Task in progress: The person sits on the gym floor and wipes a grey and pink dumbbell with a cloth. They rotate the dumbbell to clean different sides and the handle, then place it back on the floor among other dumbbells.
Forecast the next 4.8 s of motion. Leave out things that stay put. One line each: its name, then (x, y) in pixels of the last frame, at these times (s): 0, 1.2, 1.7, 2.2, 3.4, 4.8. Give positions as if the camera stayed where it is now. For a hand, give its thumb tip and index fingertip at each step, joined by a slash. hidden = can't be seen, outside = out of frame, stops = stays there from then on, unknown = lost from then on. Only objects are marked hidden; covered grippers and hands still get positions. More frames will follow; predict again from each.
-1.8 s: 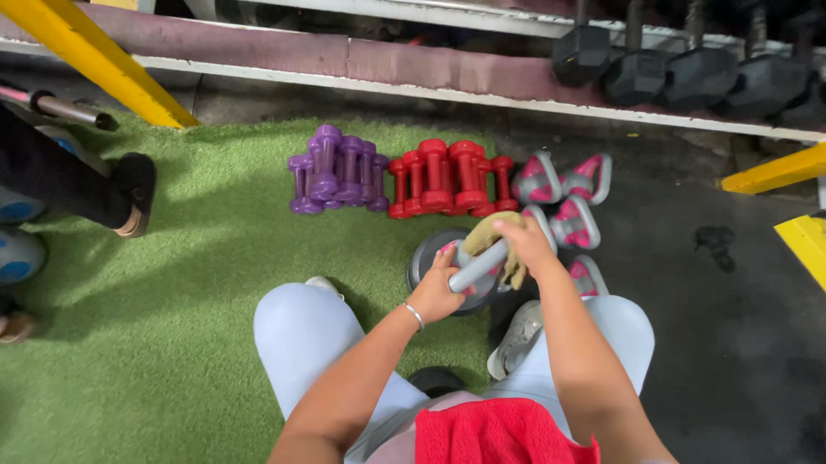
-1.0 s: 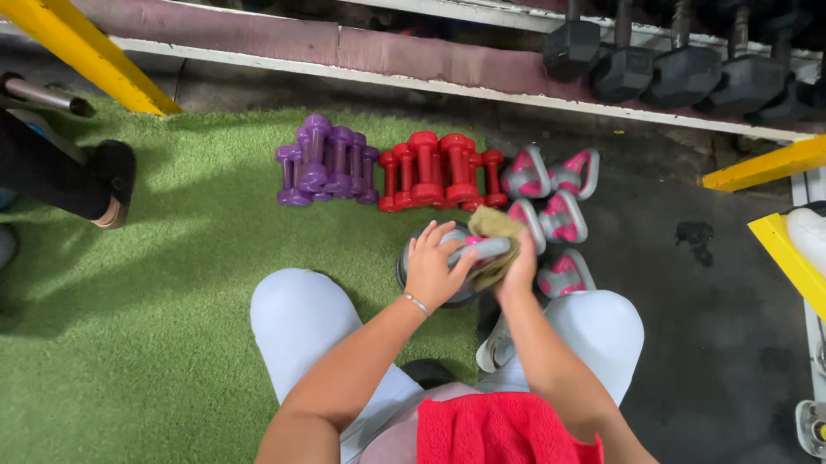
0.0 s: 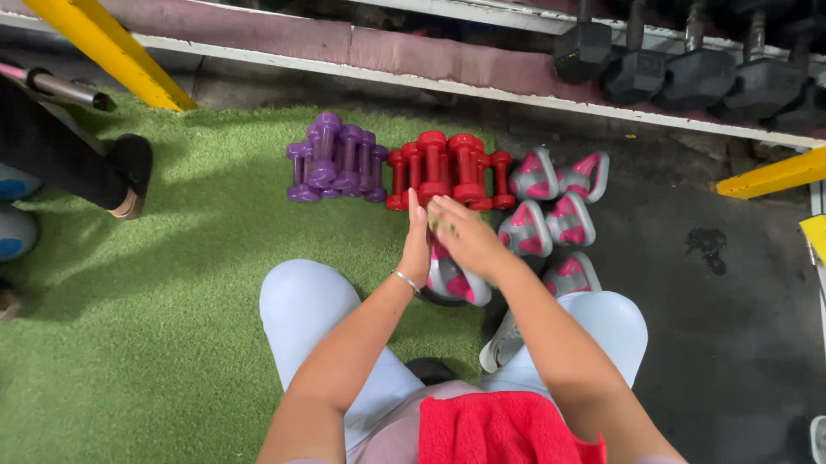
grey and pink kettlebell: (453, 276) (469, 263) stops
olive green cloth: (443, 226) (498, 255) (476, 227) (495, 275) (492, 250) (477, 250)
left hand: (418, 207)/(407, 190) (455, 243)/(440, 218) (459, 241)/(455, 232) (457, 240)/(456, 236) (488, 292)/(473, 234) (450, 297)/(471, 268)
right hand: (436, 231)/(433, 211) (484, 253)/(487, 244) (470, 211)/(468, 220) (490, 276)/(490, 275) (487, 225)/(484, 228) (451, 280)/(446, 247)

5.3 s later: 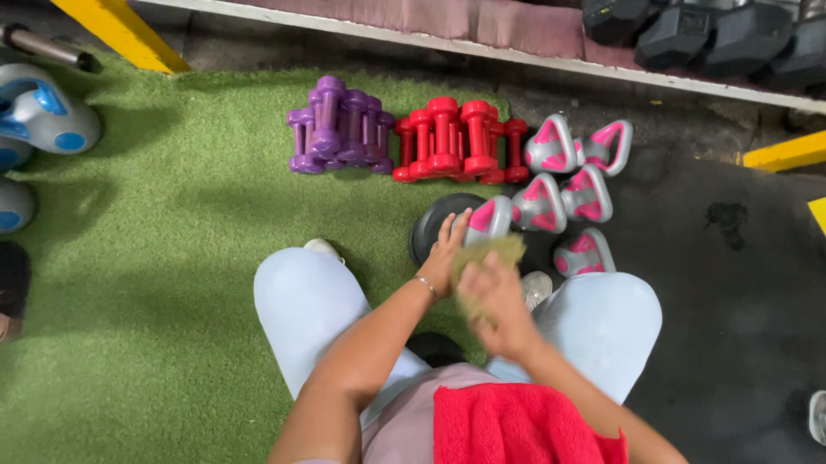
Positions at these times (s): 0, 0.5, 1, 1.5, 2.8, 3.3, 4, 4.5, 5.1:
grey and pink kettlebell: (484, 232) (482, 243) (485, 227) (485, 256) (481, 237) (477, 245) (473, 247) (480, 238) (475, 227)
olive green cloth: (488, 263) (490, 199) (486, 240) (505, 214) (496, 189) (489, 198) (498, 200) (488, 197) (512, 257)
left hand: (466, 277)/(487, 248) (462, 281)/(482, 259) (464, 280)/(485, 248) (460, 285)/(489, 265) (458, 270)/(479, 249) (463, 269)/(484, 249) (465, 271)/(477, 250) (467, 276)/(482, 248) (500, 255)/(509, 212)
right hand: (475, 318)/(458, 280) (493, 181)/(492, 189) (485, 276)/(480, 259) (519, 221)/(504, 228) (505, 174)/(516, 184) (477, 217)/(483, 206) (485, 243)/(477, 224) (481, 193)/(489, 179) (461, 300)/(484, 256)

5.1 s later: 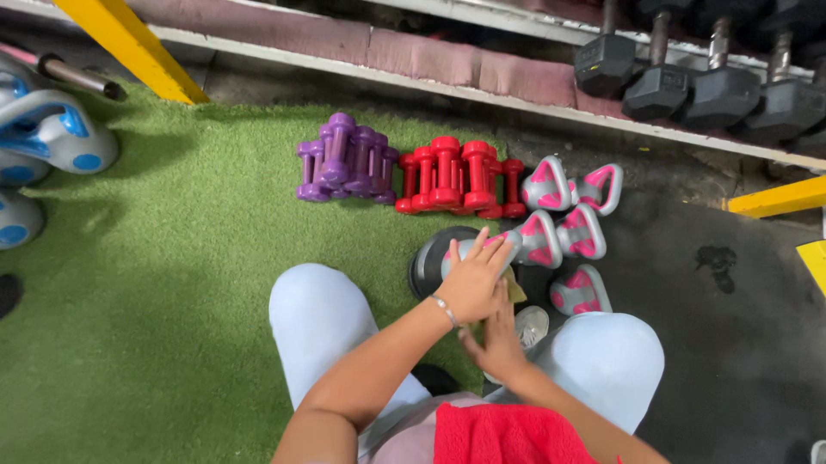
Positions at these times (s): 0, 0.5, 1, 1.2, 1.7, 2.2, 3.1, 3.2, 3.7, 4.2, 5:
olive green cloth: (512, 289) (459, 236) (457, 235) (455, 234) (492, 306) (526, 258) (503, 264) (504, 274) (474, 230) (507, 280) (517, 246)
left hand: (501, 285)/(510, 245) (510, 276)/(509, 257) (513, 275)/(525, 255) (507, 269)/(517, 249) (511, 261)/(522, 241) (466, 294)/(469, 261) (475, 296)/(471, 267) (497, 289)/(478, 244) (498, 265)/(493, 242) (501, 272)/(500, 236) (487, 264)/(462, 261)
right hand: (462, 330)/(485, 287) (449, 321)/(460, 281) (443, 311)/(461, 265) (439, 304)/(453, 262) (455, 313)/(477, 270) (506, 261)/(520, 235) (509, 235)/(515, 235) (501, 266)/(499, 256) (452, 319)/(460, 283) (457, 312)/(469, 283) (508, 232)/(513, 224)

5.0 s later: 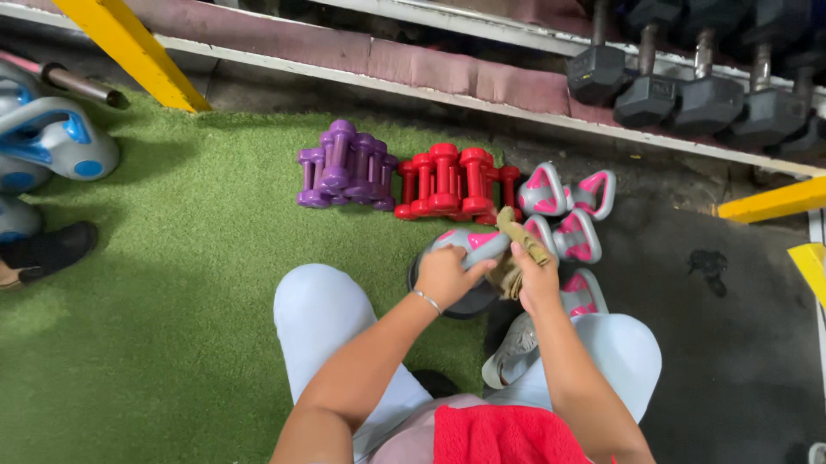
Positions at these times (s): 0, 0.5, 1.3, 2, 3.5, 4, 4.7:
grey and pink kettlebell: (470, 251) (469, 250) (477, 254) (472, 252) (481, 256) (485, 255) (488, 261)
olive green cloth: (518, 247) (488, 234) (468, 224) (465, 224) (512, 228) (513, 283) (514, 283)
left hand: (488, 266)/(464, 263) (483, 259)/(460, 264) (490, 260)/(490, 239) (488, 258)/(490, 233) (505, 278)/(482, 268) (500, 271)/(506, 242) (504, 275)/(508, 247)
right hand: (508, 234)/(513, 227) (501, 215)/(499, 229) (445, 291)/(449, 255) (442, 293)/(451, 264) (508, 218)/(506, 215) (469, 311)/(488, 275) (454, 311)/(461, 271)

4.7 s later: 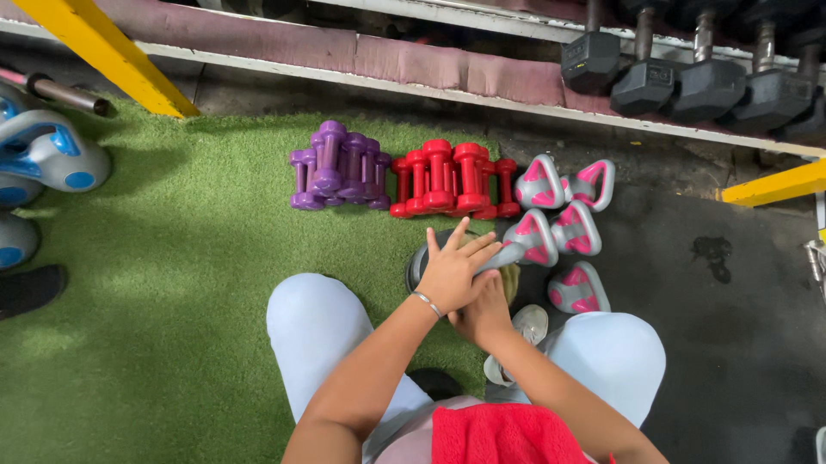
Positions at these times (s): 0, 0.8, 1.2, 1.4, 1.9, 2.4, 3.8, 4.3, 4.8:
grey and pink kettlebell: (480, 260) (482, 259) (464, 254) (461, 253) (471, 267) (461, 261) (475, 260) (479, 261) (463, 261)
olive green cloth: (508, 280) (507, 281) (496, 315) (498, 285) (494, 250) (486, 269) (461, 238) (470, 316) (505, 260)
left hand: (496, 273)/(500, 245) (495, 273)/(504, 241) (490, 264)/(470, 234) (486, 255)/(462, 236) (482, 305)/(467, 266) (476, 296)/(477, 261) (494, 275)/(490, 245) (490, 289)/(486, 259) (464, 272)/(456, 252)
right hand: (449, 310)/(455, 270) (452, 310)/(459, 273) (499, 296)/(494, 284) (475, 291)/(499, 253) (504, 266)/(485, 244) (455, 312)/(452, 280) (439, 324)/(442, 271) (474, 312)/(497, 277) (497, 248)/(504, 236)

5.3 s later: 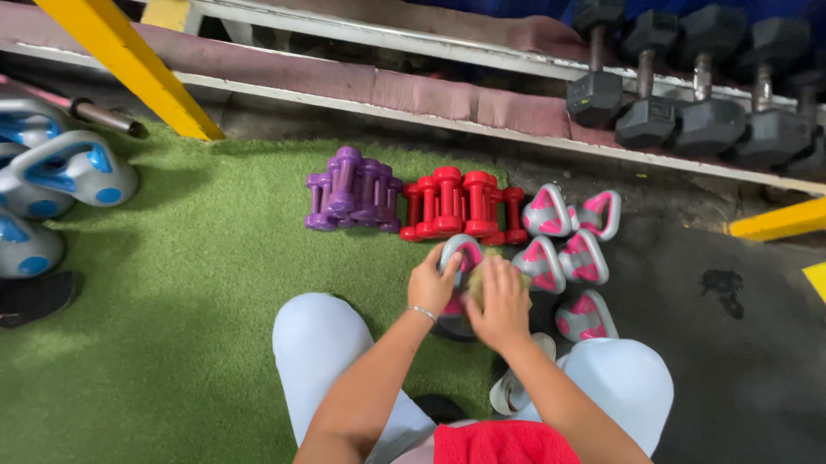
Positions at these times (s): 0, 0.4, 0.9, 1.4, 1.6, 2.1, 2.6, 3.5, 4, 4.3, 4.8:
grey and pink kettlebell: (461, 273) (463, 283) (456, 284) (463, 283) (461, 281) (462, 287) (462, 289) (461, 294) (459, 290) (454, 283) (464, 280)
olive green cloth: (488, 276) (499, 275) (478, 284) (499, 295) (499, 288) (494, 284) (500, 287) (471, 261) (484, 268) (491, 300) (480, 273)
right hand: (466, 296)/(484, 261) (480, 258)/(486, 257) (476, 261)/(477, 237) (492, 297)/(510, 271) (485, 302)/(487, 275) (478, 275)/(485, 274) (488, 267)/(488, 271) (462, 242)/(463, 251) (469, 268)/(480, 265) (481, 346)/(478, 296) (425, 301)/(425, 282)

